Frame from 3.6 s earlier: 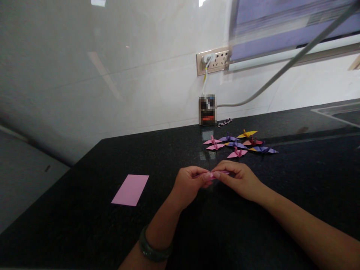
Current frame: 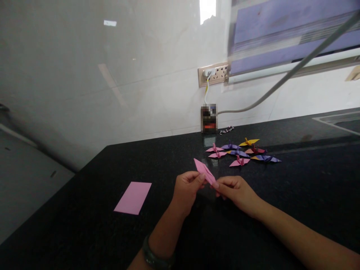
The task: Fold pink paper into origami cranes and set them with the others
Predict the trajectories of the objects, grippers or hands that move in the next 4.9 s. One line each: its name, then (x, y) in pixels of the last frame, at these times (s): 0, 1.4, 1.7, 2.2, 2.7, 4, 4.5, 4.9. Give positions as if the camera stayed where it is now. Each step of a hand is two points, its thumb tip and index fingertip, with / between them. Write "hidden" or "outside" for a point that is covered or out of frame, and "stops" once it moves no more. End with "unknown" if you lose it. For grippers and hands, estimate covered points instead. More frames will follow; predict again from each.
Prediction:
pink origami paper being folded: (206, 173) (212, 182) (215, 181) stops
left hand: (206, 176)/(208, 179) (213, 179)/(215, 186) (212, 180)/(211, 181) (212, 181)/(211, 181) (212, 182)/(214, 181) (213, 184)/(219, 183) (214, 183)/(215, 182) (212, 183)/(215, 183)
right hand: (215, 184)/(217, 195) (216, 186)/(216, 191) (217, 183)/(221, 188) (217, 182)/(219, 186) (218, 180)/(218, 187) (220, 185)/(214, 183) (222, 183)/(216, 181) (221, 183)/(217, 183)

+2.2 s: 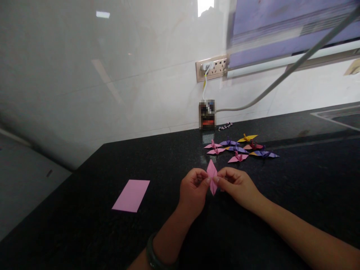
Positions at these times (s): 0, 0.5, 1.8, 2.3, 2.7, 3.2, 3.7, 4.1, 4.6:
left hand: (210, 178)/(209, 177) (210, 179)/(212, 178) (212, 181)/(217, 179) (212, 179)/(213, 178) (211, 180)/(213, 180) (213, 180)/(212, 177) (211, 179)/(213, 179) (214, 182)/(212, 177) (215, 180)/(212, 181)

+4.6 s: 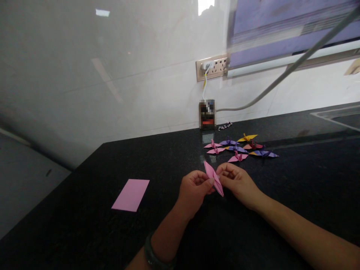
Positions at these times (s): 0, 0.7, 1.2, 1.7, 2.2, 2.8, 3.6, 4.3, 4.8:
pink origami paper being folded: (214, 178) (210, 176) (209, 174) (210, 175) (211, 175) (212, 176) (211, 173) (207, 174) (210, 177)
left hand: (215, 179)/(212, 181) (212, 179)/(213, 184) (209, 179)/(214, 183) (210, 179)/(214, 181) (210, 179)/(215, 184) (212, 183)/(215, 185) (213, 180)/(217, 179) (206, 173)/(209, 178) (210, 175)/(212, 177)
right hand: (217, 177)/(217, 175) (217, 179)/(215, 182) (217, 181)/(210, 180) (217, 180)/(212, 182) (218, 181)/(212, 184) (219, 182)/(215, 182) (218, 180)/(215, 182) (221, 183)/(214, 178) (217, 179)/(212, 178)

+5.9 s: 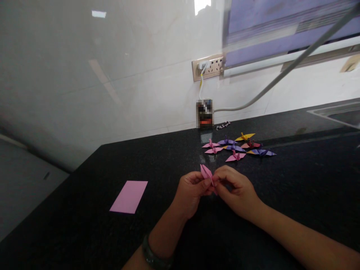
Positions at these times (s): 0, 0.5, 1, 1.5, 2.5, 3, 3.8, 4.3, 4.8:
pink origami paper being folded: (208, 177) (207, 178) (207, 178) (208, 180) (210, 185) (211, 189) (214, 198) (213, 193) (213, 194)
left hand: (212, 180)/(212, 179) (209, 177)/(209, 180) (208, 177)/(209, 180) (209, 177)/(210, 181) (211, 179)/(212, 185) (214, 183)/(215, 186) (218, 190)/(215, 196) (217, 187)/(214, 194) (215, 187)/(213, 195)
right hand: (217, 183)/(212, 184) (212, 182)/(209, 180) (213, 180)/(212, 180) (212, 181)/(212, 182) (212, 182)/(214, 183) (212, 183)/(210, 181) (213, 185)/(217, 185) (216, 170)/(218, 178) (212, 185)/(214, 187)

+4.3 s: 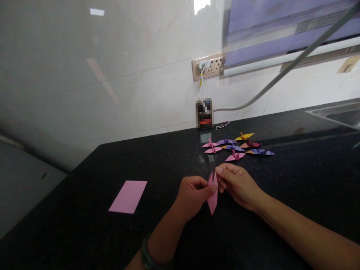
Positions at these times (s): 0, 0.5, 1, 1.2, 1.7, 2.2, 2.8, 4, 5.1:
pink origami paper being folded: (213, 193) (213, 194) (212, 195) (214, 196) (215, 197) (206, 181) (204, 179) (199, 178) (201, 183)
left hand: (217, 187)/(213, 194) (214, 187)/(212, 195) (216, 186)/(213, 195) (219, 188)/(215, 196) (221, 189)/(216, 198) (206, 176)/(204, 184) (204, 174)/(207, 181) (196, 169)/(195, 181) (199, 170)/(199, 183)
right hand: (216, 170)/(218, 178) (211, 185)/(213, 186) (212, 179)/(214, 187) (213, 175)/(214, 187) (213, 181)/(218, 188) (208, 182)/(212, 195) (207, 186)/(209, 193) (206, 188)/(211, 200) (209, 190)/(203, 180)

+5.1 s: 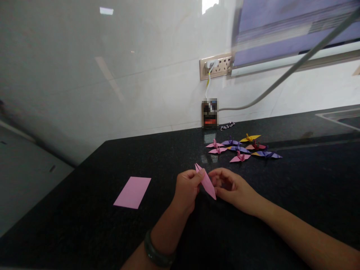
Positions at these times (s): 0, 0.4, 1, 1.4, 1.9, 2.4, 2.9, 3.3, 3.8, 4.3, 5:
pink origami paper being folded: (206, 182) (211, 188) (215, 190) (212, 187) (216, 180) (217, 178) (217, 180) (217, 179) (217, 181) (216, 182) (214, 185)
left hand: (205, 169)/(204, 182) (210, 173)/(209, 187) (211, 176)/(212, 190) (209, 174)/(211, 186) (214, 180)/(215, 176) (216, 182)/(215, 176) (219, 187)/(215, 177) (217, 182)/(215, 177) (216, 179)/(215, 180) (216, 179)/(206, 169) (212, 176)/(213, 181)
right hand: (214, 190)/(208, 179) (218, 190)/(207, 189) (214, 186)/(216, 189) (215, 188)/(212, 184) (219, 177)/(217, 178) (221, 177)/(217, 177) (221, 180)/(217, 176) (221, 179)/(218, 177) (220, 180)/(219, 180) (218, 179)/(215, 174) (215, 183)/(216, 186)

